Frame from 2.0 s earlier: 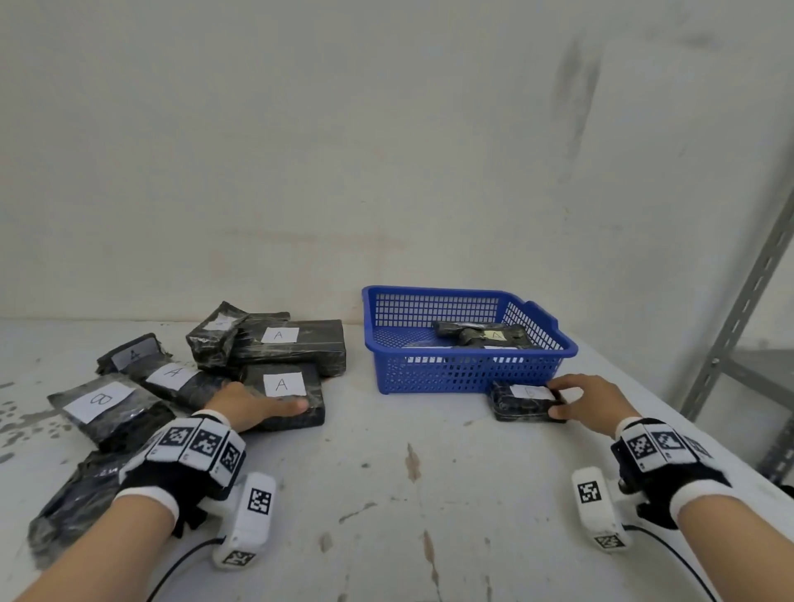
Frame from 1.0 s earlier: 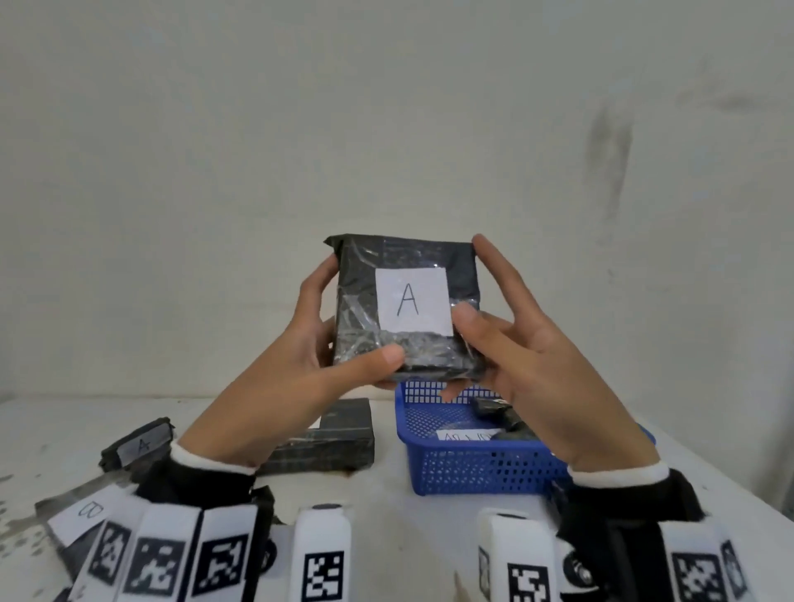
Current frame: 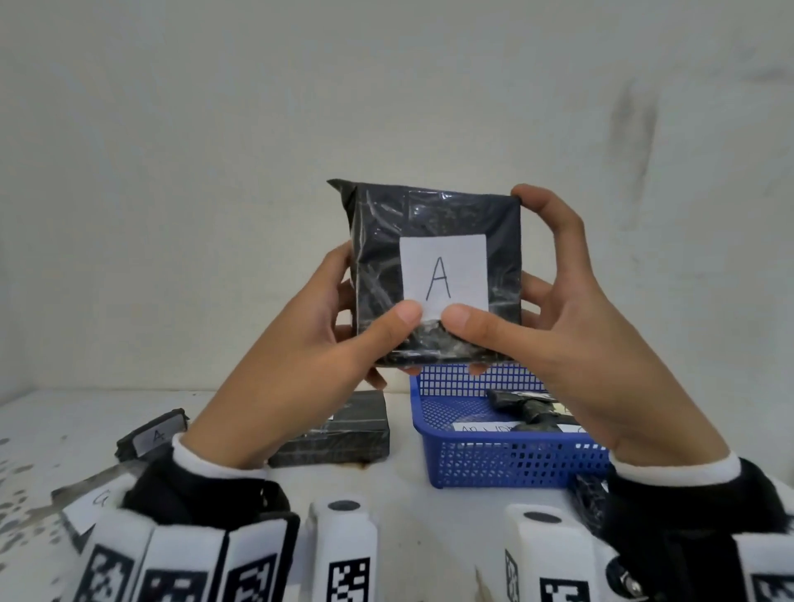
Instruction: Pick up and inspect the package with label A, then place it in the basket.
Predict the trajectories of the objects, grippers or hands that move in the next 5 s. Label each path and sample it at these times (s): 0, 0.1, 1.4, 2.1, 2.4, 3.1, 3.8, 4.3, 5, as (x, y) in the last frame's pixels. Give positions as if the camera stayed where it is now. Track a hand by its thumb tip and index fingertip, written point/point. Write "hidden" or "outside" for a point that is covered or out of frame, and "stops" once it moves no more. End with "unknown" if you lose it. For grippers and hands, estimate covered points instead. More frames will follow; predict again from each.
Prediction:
square black package labeled A: (435, 274) (434, 274) (424, 313) (419, 288) (420, 293) (431, 265) (427, 254) (410, 275) (419, 302)
left hand: (431, 305)/(393, 227) (428, 280)/(403, 240) (383, 237)/(397, 255) (378, 264)/(393, 261) (386, 242)/(397, 267) (411, 304)/(373, 242) (399, 277)/(384, 236) (376, 258)/(371, 248) (376, 260)/(372, 242)
right hand: (451, 320)/(508, 183) (459, 306)/(502, 187) (473, 265)/(484, 251) (457, 274)/(446, 260) (465, 265)/(449, 283) (458, 296)/(514, 173) (446, 289)/(503, 194) (447, 274)/(489, 208) (448, 266)/(477, 219)

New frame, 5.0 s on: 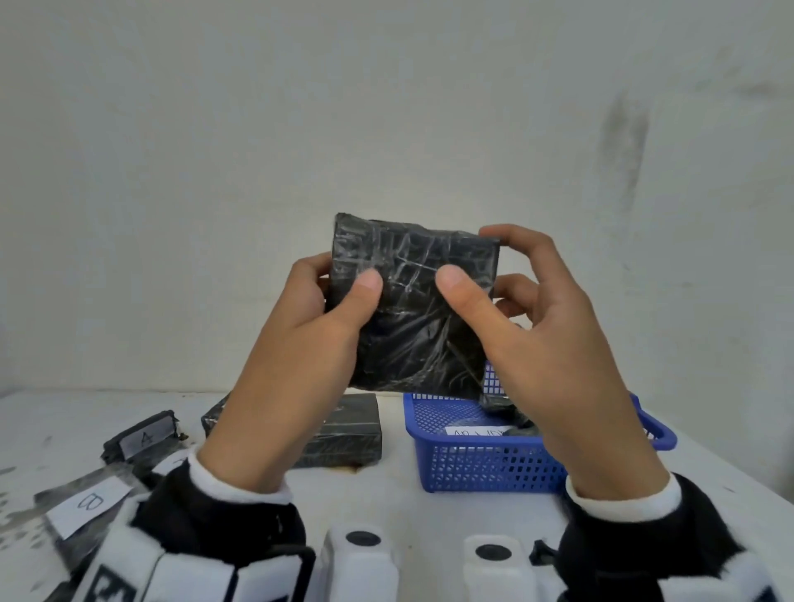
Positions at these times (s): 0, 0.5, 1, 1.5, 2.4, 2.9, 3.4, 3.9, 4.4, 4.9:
square black package labeled A: (414, 305) (413, 329) (413, 288) (417, 283) (402, 272) (428, 239) (439, 241) (425, 266) (424, 303) (422, 316)
left hand: (372, 263)/(368, 246) (377, 235)/(373, 234) (378, 246)/(370, 212) (386, 257)/(391, 251) (380, 281)/(327, 236) (406, 281)/(362, 205) (426, 285)/(376, 198) (390, 263)/(361, 240) (402, 278)/(350, 171) (391, 267)/(384, 218)
right hand: (444, 271)/(473, 224) (452, 263)/(447, 254) (450, 268)/(451, 222) (465, 259)/(451, 264) (437, 313)/(476, 186) (470, 279)/(504, 186) (442, 295)/(515, 188) (480, 266)/(503, 239) (442, 305)/(477, 200) (440, 280)/(470, 226)

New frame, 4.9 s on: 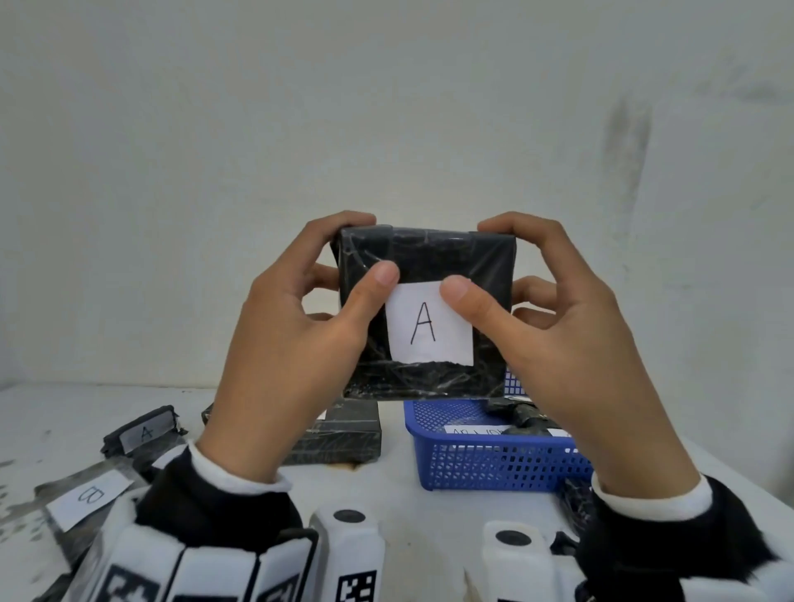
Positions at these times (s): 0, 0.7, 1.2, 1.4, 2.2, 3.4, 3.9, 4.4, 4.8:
square black package labeled A: (426, 313) (427, 322) (425, 317) (413, 297) (414, 272) (424, 288) (430, 285) (429, 270) (430, 266)
left hand: (395, 264)/(389, 215) (377, 252)/(365, 258) (392, 241)/(388, 250) (368, 238)/(390, 249) (392, 248)/(362, 209) (371, 242)/(381, 249) (428, 247)/(385, 249) (411, 291)/(368, 231) (414, 288)/(376, 212)
right hand: (443, 277)/(475, 224) (471, 261)/(479, 228) (464, 268)/(477, 256) (460, 272)/(469, 265) (477, 252)/(488, 266) (480, 252)/(463, 268) (482, 279)/(468, 271) (469, 280)/(498, 199) (463, 300)/(484, 218)

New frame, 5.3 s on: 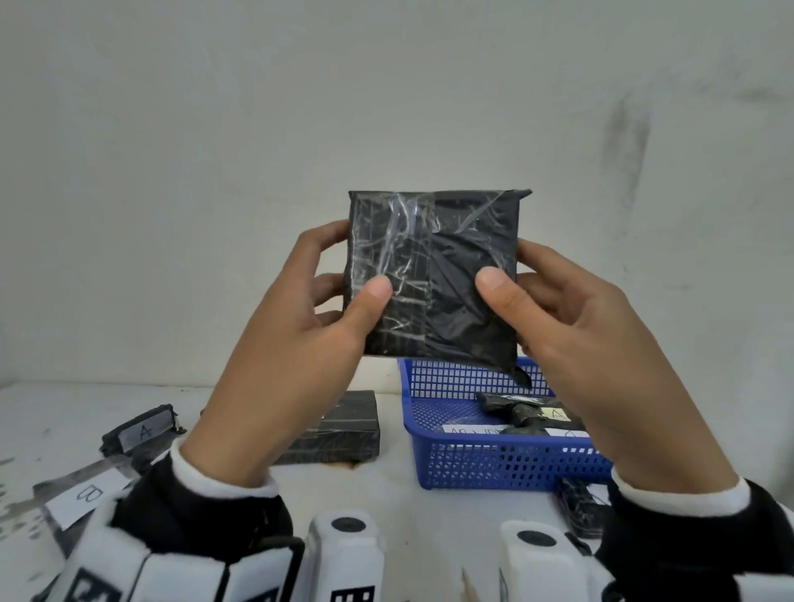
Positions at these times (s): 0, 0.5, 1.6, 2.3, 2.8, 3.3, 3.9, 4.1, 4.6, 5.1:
square black package labeled A: (433, 277) (449, 292) (432, 292) (443, 289) (427, 265) (416, 288) (415, 314) (427, 322) (532, 474) (525, 532)
small flat black package with white label: (584, 505) (584, 505) (584, 505) (584, 505) (584, 505) (584, 505) (584, 505) (584, 505) (584, 505) (605, 507)
left hand: (394, 264)/(373, 219) (428, 272)/(379, 243) (406, 246)/(378, 235) (434, 251)/(394, 254) (401, 286)/(375, 229) (408, 268)/(381, 247) (384, 261)/(387, 273) (401, 275)/(369, 229) (461, 443)/(453, 424) (483, 522)/(475, 537)
right hand: (483, 267)/(476, 231) (454, 298)/(469, 246) (483, 257)/(459, 272) (459, 277)/(461, 272) (463, 295)/(515, 182) (458, 282)/(459, 235) (469, 267)/(455, 262) (468, 264)/(459, 266) (549, 356)/(540, 376) (636, 492)/(633, 495)

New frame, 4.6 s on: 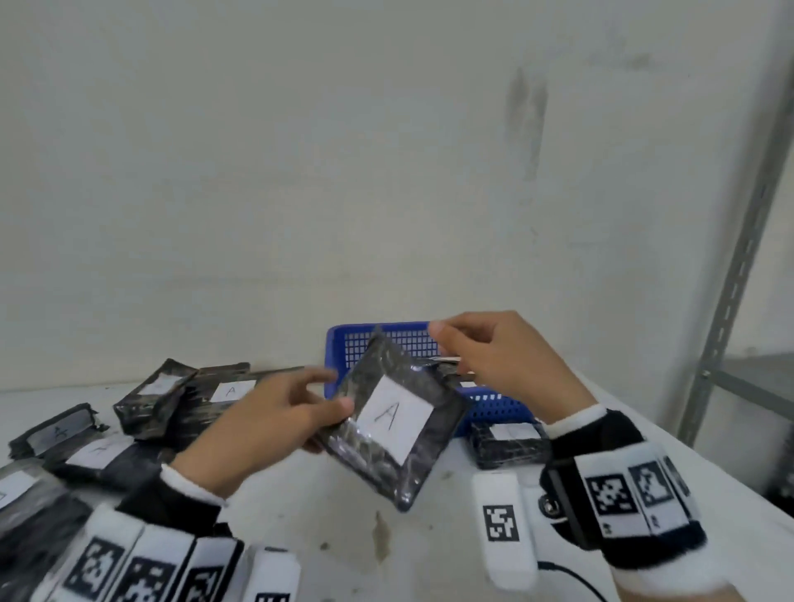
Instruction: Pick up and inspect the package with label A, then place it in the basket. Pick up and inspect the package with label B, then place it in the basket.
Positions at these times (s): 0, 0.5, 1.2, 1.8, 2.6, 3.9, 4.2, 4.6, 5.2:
square black package labeled A: (392, 420) (432, 474) (490, 474) (354, 428) stops
black wrapped package labeled B: (22, 499) (22, 499) (22, 499) (22, 499) (29, 491) (294, 296) (280, 273) (280, 279) (283, 280)
small flat black package with white label: (510, 443) (509, 442) (534, 438) (549, 438) (549, 438) (549, 438) hidden hidden hidden
left hand: (353, 402)/(350, 387) (396, 469)/(391, 483) (443, 462)/(417, 448) (267, 466)/(261, 486) (30, 535)/outside (275, 294)/(250, 256) (241, 288)/(230, 224) (241, 300)/(234, 226) (284, 273)/(231, 217)
right hand: (429, 318)/(424, 336) (530, 426)/(530, 429) (557, 438)/(567, 431) (441, 424)/(440, 434) (295, 452)/(290, 463) (335, 284)/(337, 259) (325, 282)/(335, 232) (313, 288)/(328, 238) (302, 286)/(330, 232)

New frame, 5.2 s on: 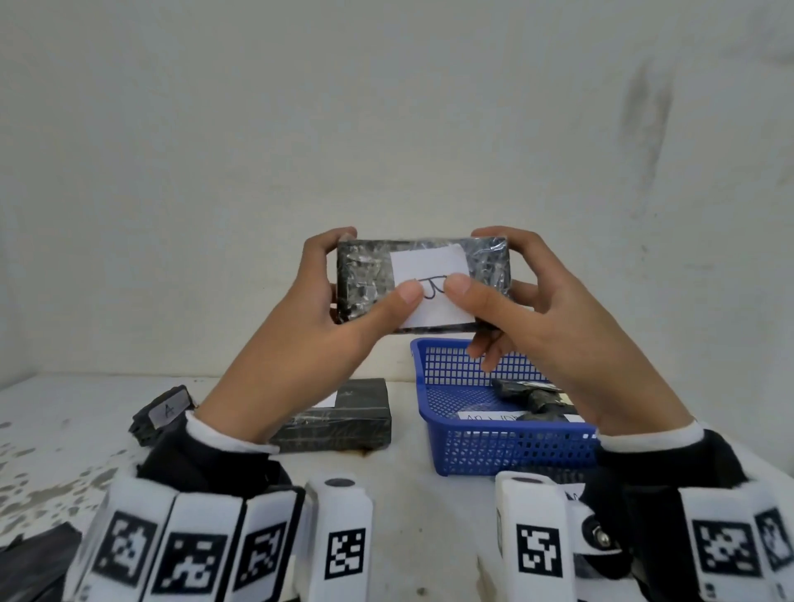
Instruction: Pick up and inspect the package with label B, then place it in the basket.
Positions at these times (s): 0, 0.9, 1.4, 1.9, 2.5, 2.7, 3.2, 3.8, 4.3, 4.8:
black wrapped package labeled B: (423, 284) (430, 296) (431, 266) (422, 269) (418, 275) (419, 289) (422, 292) (417, 263) (410, 280) (410, 287)
left hand: (439, 275)/(363, 214) (405, 242)/(354, 210) (394, 257)/(366, 192) (421, 261)/(382, 225) (375, 226)/(381, 235) (378, 220)/(379, 246) (403, 231)/(381, 240) (390, 266)/(368, 205) (382, 240)/(350, 194) (396, 243)/(352, 205)
right hand: (452, 293)/(465, 234) (471, 260)/(475, 239) (453, 253)/(461, 220) (445, 273)/(451, 230) (469, 245)/(450, 231) (472, 240)/(456, 253) (443, 272)/(456, 254) (449, 269)/(475, 194) (448, 266)/(452, 216) (440, 268)/(453, 234)

